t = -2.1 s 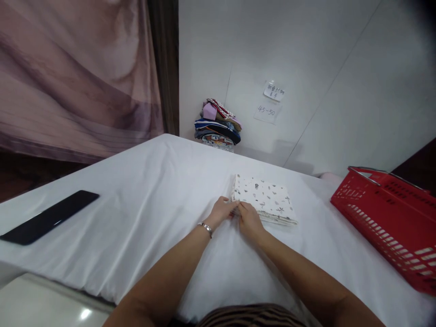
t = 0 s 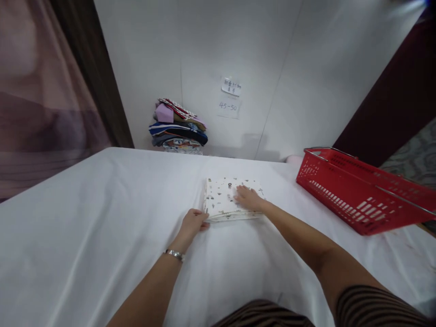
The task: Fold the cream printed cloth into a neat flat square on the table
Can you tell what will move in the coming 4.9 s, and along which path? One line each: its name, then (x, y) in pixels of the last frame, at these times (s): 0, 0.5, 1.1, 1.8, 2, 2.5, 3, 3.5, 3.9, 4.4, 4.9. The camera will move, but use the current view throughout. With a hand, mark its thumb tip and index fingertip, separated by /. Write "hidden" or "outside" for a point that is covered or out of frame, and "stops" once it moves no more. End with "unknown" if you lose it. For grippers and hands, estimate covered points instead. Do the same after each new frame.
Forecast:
cream printed cloth: (234, 198) (236, 198) (240, 195) (240, 196) (239, 196) (239, 196) (239, 196) (243, 201) stops
left hand: (208, 214)/(202, 213) (209, 212)/(203, 212) (226, 214)/(228, 212) (221, 215)/(222, 212) (221, 216)/(221, 214) (219, 218)/(222, 215) (213, 221)/(221, 214) (215, 223)/(224, 218) (229, 219)/(230, 214) (228, 216)/(229, 217) (222, 217)/(231, 215)
right hand: (234, 197)/(234, 189) (264, 200)/(259, 196) (271, 215)/(264, 208) (270, 205)/(272, 209) (267, 205)/(270, 205) (267, 209)/(271, 207) (265, 207)/(269, 209) (272, 216)/(276, 216) (272, 212)/(266, 209) (257, 217)/(252, 215) (260, 216)/(253, 215)

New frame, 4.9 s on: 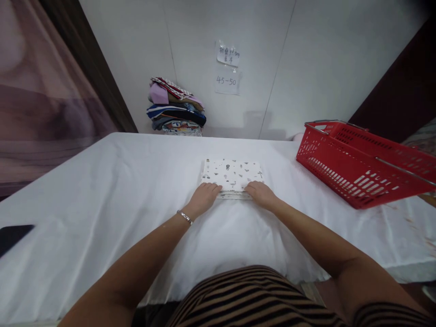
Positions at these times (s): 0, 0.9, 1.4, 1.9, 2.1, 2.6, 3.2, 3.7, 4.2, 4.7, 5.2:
left hand: (212, 192)/(221, 191) (216, 194)/(218, 193) (216, 194)/(217, 193) (215, 192)/(215, 193) (215, 189)/(213, 192) (214, 192)/(213, 193) (208, 193)/(212, 194) (205, 193)/(211, 193) (203, 195)/(209, 194) (203, 194)/(204, 197) (219, 200)/(223, 189)
right hand: (250, 192)/(243, 191) (248, 195)/(242, 192) (246, 194)/(241, 192) (231, 191)/(229, 191) (232, 191)/(230, 192) (230, 192)/(230, 193) (231, 192)/(229, 193) stops

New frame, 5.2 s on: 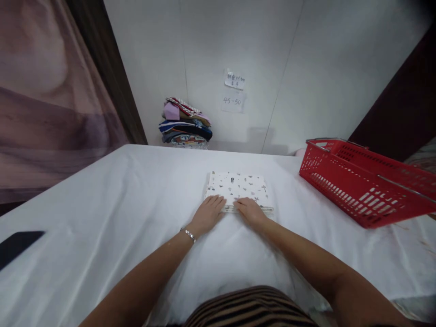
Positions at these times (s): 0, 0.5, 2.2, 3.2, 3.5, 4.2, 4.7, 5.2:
cream printed cloth: (238, 192) (237, 192) (238, 193) (231, 186) stops
left hand: (225, 213)/(228, 202) (222, 212)/(226, 203) (217, 178)/(211, 180) (210, 194)/(199, 189) (208, 193)/(197, 190) (216, 199)/(218, 200) (230, 195)/(228, 199) (230, 196)/(231, 196)
right hand: (237, 209)/(233, 206) (265, 217)/(258, 206) (256, 176)/(260, 175) (256, 191)/(263, 187) (257, 192)/(263, 186) (248, 200)/(242, 198) (246, 196)/(242, 197) (249, 194)/(244, 195)

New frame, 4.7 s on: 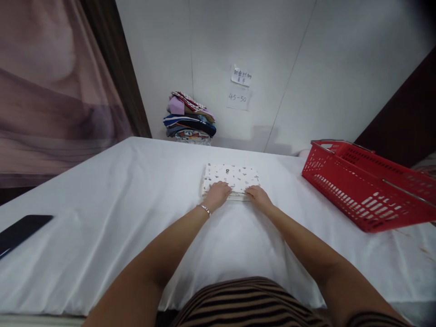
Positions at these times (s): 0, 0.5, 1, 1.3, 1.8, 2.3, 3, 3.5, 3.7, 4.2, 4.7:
left hand: (231, 192)/(229, 195) (231, 192)/(233, 193) (232, 190)/(231, 192) (231, 190)/(231, 193) (231, 192)/(232, 194) (229, 194)/(232, 198) (230, 196)/(230, 197) (227, 197)/(228, 198) (222, 197)/(223, 197) (197, 192)/(201, 193) (201, 194)/(203, 199)
right hand: (247, 193)/(243, 194) (250, 191)/(245, 192) (249, 193)/(244, 193) (248, 192)/(246, 193) (250, 193)/(247, 195) (250, 194)/(246, 194) (249, 198)/(244, 197) (244, 201)/(236, 194) (245, 203)/(237, 195) (244, 203)/(237, 196) (208, 194)/(206, 196)

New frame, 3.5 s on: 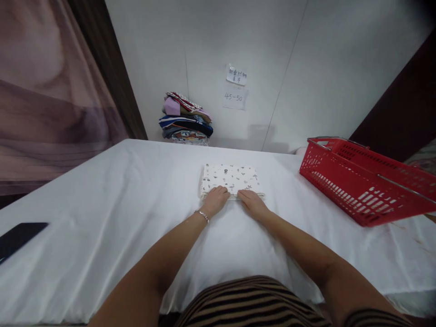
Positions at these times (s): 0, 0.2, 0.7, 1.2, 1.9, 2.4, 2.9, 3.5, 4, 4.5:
left hand: (227, 197)/(228, 198) (222, 197)/(223, 198) (197, 193)/(200, 194) (201, 195)/(203, 200) (208, 178)/(205, 184) (206, 178)/(204, 178) (209, 179)/(207, 174) stops
right hand: (243, 201)/(235, 194) (245, 203)/(236, 195) (244, 203)/(236, 196) (207, 195)/(205, 197) (207, 201)/(201, 198) (208, 202)/(201, 197) (244, 192)/(241, 185) (260, 189)/(266, 195) (258, 191)/(266, 195) (258, 193)/(264, 197)

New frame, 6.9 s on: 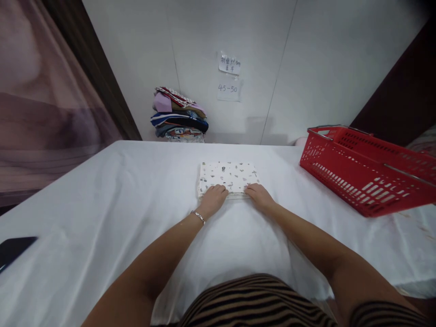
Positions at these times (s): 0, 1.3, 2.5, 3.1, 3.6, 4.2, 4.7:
left hand: (223, 196)/(226, 197) (218, 193)/(217, 187) (216, 175)/(209, 169) (215, 171)/(208, 164) (214, 170)/(208, 164) (215, 170)/(208, 164) (213, 166)/(205, 161)
right hand: (248, 194)/(243, 192) (239, 177)/(240, 171) (235, 172)/(238, 165) (235, 171)/(238, 165) (214, 173)/(217, 165) (229, 169)/(232, 162) (256, 175)/(259, 171)

